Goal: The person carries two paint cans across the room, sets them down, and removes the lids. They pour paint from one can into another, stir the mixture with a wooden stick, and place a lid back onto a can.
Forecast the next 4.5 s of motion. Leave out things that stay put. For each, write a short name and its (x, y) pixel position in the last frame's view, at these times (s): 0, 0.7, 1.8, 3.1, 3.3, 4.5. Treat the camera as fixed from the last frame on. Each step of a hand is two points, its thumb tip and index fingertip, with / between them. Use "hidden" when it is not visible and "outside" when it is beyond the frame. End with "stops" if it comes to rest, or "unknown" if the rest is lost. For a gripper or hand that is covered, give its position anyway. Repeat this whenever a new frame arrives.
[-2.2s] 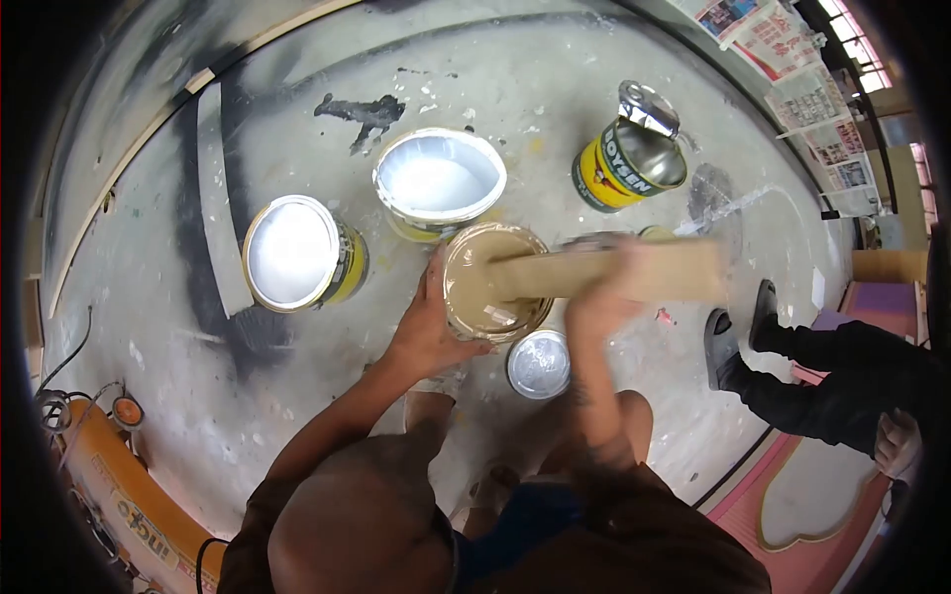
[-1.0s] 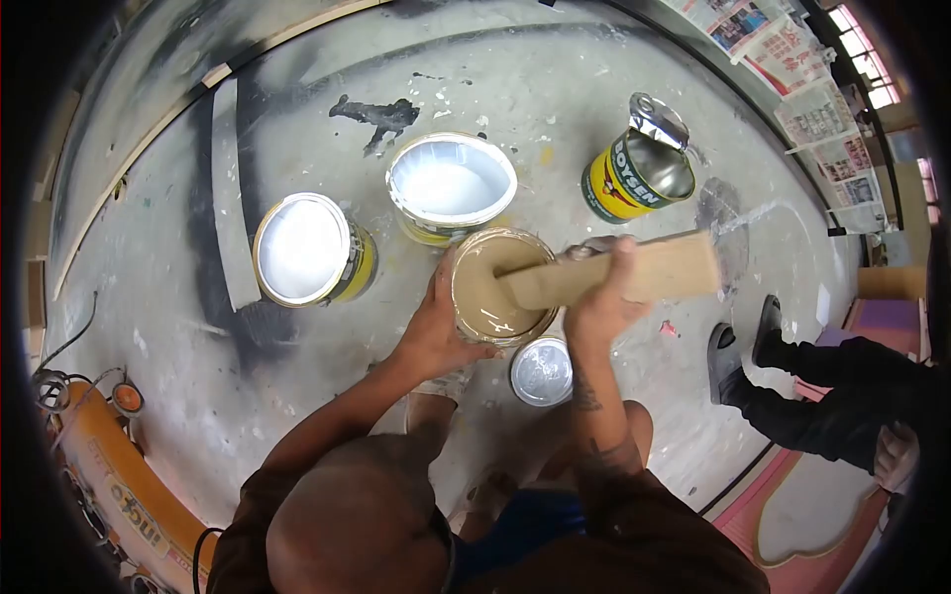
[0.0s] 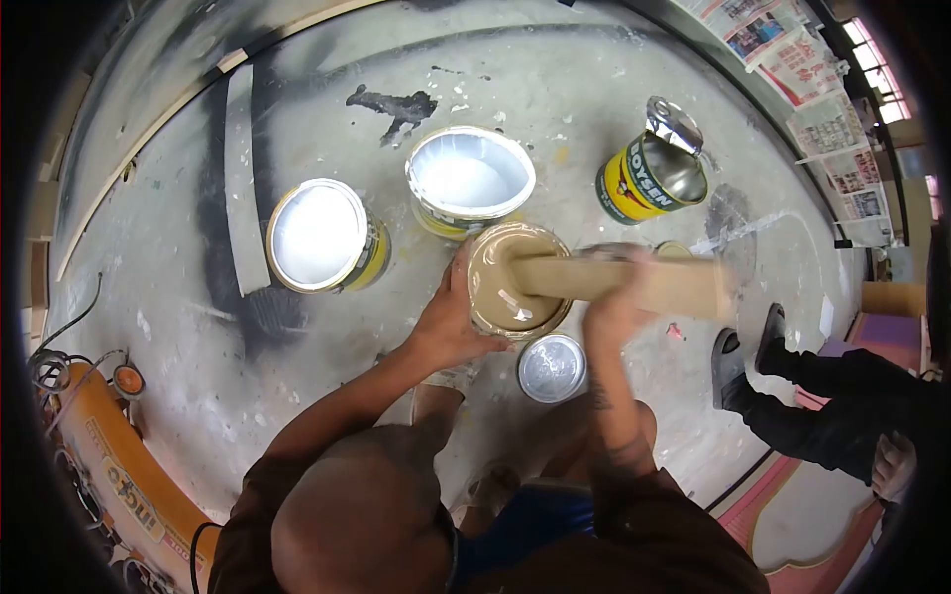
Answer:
wooden stirring stick: (621, 282) (691, 290) (722, 307) (505, 87) (487, 69) (487, 69)
can of tan paint: (519, 282) (518, 280) (519, 281) (520, 280) (517, 281) (498, 289)
left hand: (511, 341)/(466, 233) (511, 341)/(466, 233) (511, 343)/(465, 235) (512, 345)/(462, 236) (504, 350)/(458, 241) (466, 369)/(439, 226)
right hand: (632, 250)/(674, 248) (832, 263)/(792, 253) (899, 338)/(876, 326) (529, 62)/(535, 71) (640, 127)/(613, 120) (552, 279)/(553, 246)

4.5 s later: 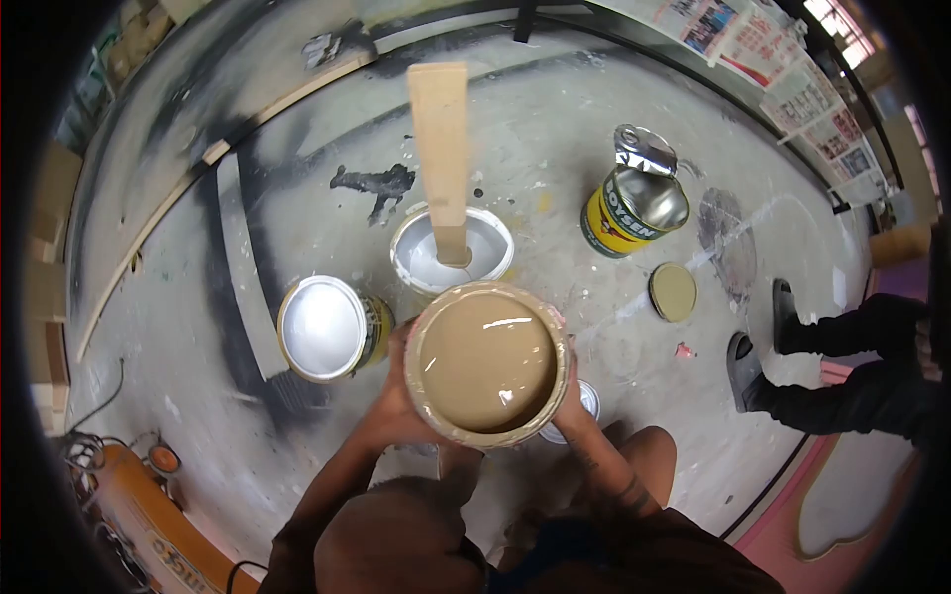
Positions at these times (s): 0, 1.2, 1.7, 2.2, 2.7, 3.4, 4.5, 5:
can of tan paint: (487, 364) (421, 317) (423, 304) (426, 301) (429, 298) (447, 281) (438, 288) (425, 298)
left hand: (468, 440)/(425, 316) (353, 392)/(357, 315) (350, 383)/(362, 305) (355, 376)/(370, 296) (359, 374)/(374, 293) unknown
right hand: (537, 345)/(538, 308) (519, 310)/(498, 287) (520, 299)/(498, 281) (520, 296)/(497, 283) (521, 293)/(500, 281) (526, 284)/(500, 279) (524, 283)/(498, 282) unknown

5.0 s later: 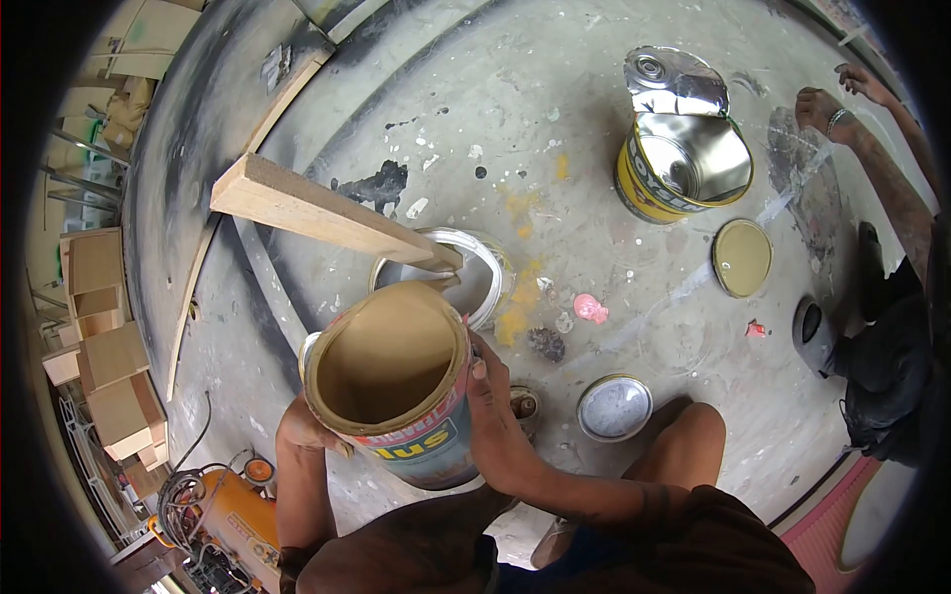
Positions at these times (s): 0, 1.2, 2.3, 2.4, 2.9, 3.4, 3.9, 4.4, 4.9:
can of tan paint: (391, 371) (392, 370) (404, 386) (397, 390) (398, 396) (371, 406) (378, 401) (381, 408) (416, 433)
left hand: (341, 463)/(358, 363) (337, 450)/(358, 354) (407, 461)/(310, 384) (421, 464)/(327, 394) (424, 464)/(361, 426) (411, 472)/(356, 431) (413, 470)/(359, 429) (417, 469)/(365, 435) (441, 490)/(397, 468)

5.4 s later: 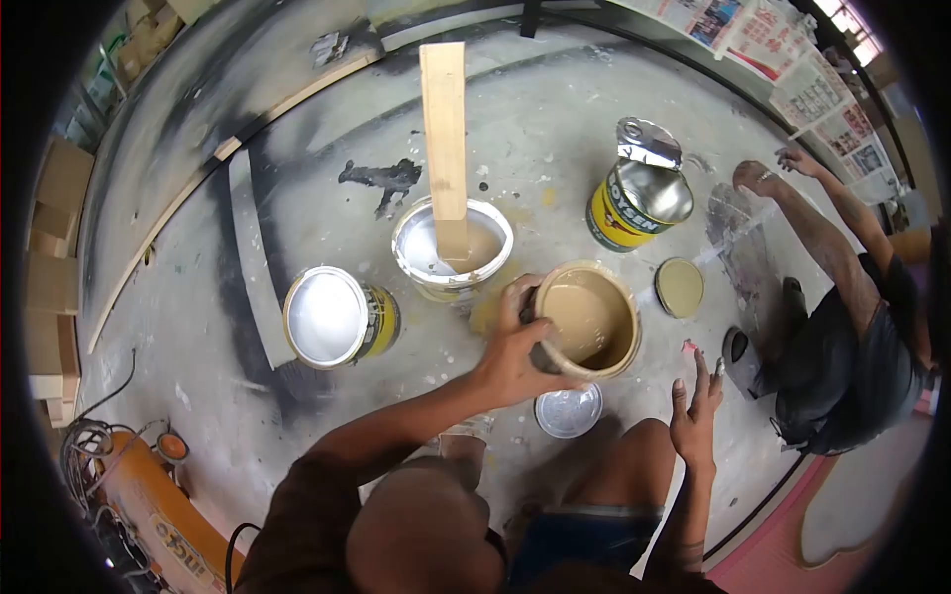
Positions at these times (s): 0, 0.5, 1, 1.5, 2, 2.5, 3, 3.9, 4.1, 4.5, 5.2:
wooden stirring stick: (447, 151) (447, 151) (447, 154) (494, 177) (521, 277) (534, 288) (516, 273) (531, 287) (539, 275) (544, 276) (534, 281)
can of tan paint: (584, 321) (611, 302) (592, 319) stops
yellow paint can with white rim and interior: (452, 247) (452, 247) (452, 247) (453, 255) (465, 319) stops
left hand: (579, 382)/(557, 340) (604, 350)/(594, 320) (408, 254)/(370, 243) (419, 273)/(416, 273) (445, 343)/(432, 339) (398, 291)/(417, 297) (389, 288)/(414, 290) stops
right hand: (678, 381)/(697, 352) (652, 344)/(681, 299) (422, 158)/(462, 131) (462, 193)/(458, 181) (485, 291)/(482, 258) (493, 311)/(483, 274) (465, 314)/(479, 273) (500, 309)/(475, 284) (480, 313)/(478, 273) (508, 302)/(494, 276) (500, 305)/(483, 278)

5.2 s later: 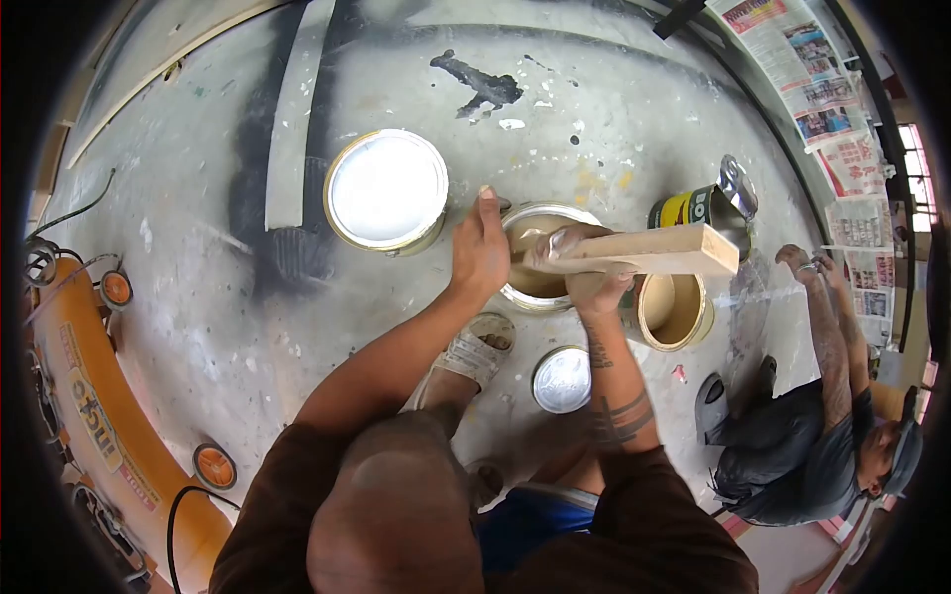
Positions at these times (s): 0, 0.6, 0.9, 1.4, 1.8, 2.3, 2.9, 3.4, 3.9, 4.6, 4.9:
wooden stirring stick: (632, 252) (637, 253) (615, 253) (649, 245) (643, 248) (678, 262) (684, 278) (675, 272) (652, 281) (629, 267) (626, 278)
yellow paint can with white rim and interior: (547, 257) (546, 257) (547, 257) (548, 256) (545, 257) (548, 258) (552, 259) (546, 265) (544, 276) stops
left hand: (489, 184)/(499, 208) (487, 187)/(498, 207) (488, 188)/(507, 212) (487, 188)/(501, 206) (488, 188)/(502, 203) (487, 188)/(501, 207) (489, 189)/(499, 203) (491, 201)/(497, 208) (476, 223)/(487, 228) (485, 226)/(506, 225) (484, 226)/(506, 223)
right hand: (616, 261)/(590, 226) (631, 265)/(597, 225) (615, 255)/(603, 225) (604, 257)/(592, 225) (586, 243)/(598, 223) (683, 256)/(666, 240) (716, 275)/(682, 243) (682, 279)/(680, 256) (646, 275)/(672, 264) (584, 282)/(578, 243) (573, 298)/(565, 251)

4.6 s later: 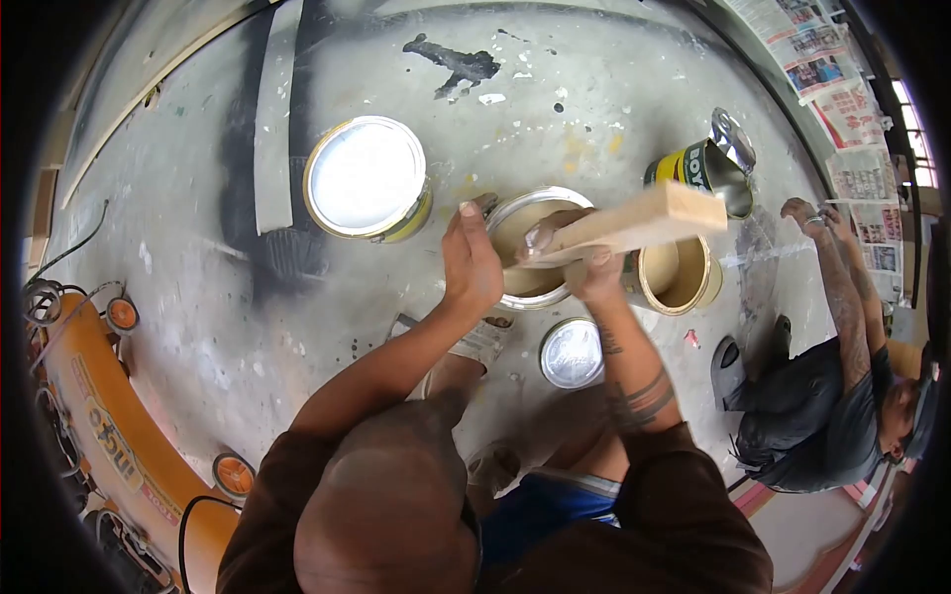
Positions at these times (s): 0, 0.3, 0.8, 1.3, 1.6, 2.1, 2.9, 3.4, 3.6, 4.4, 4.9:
wooden stirring stick: (621, 227) (618, 239) (637, 247) (639, 201) (645, 206) (626, 259) (640, 235) (639, 209) (623, 262) (631, 218) (585, 255)
right hand: (573, 246)/(566, 208) (562, 264)/(552, 217) (603, 262)/(569, 217) (592, 235)/(590, 203) (593, 235)/(581, 212) (629, 266)/(577, 221) (600, 250)/(585, 205) (586, 245)/(578, 219) (573, 264)/(568, 219) (559, 247)/(564, 224) (557, 253)/(566, 222)

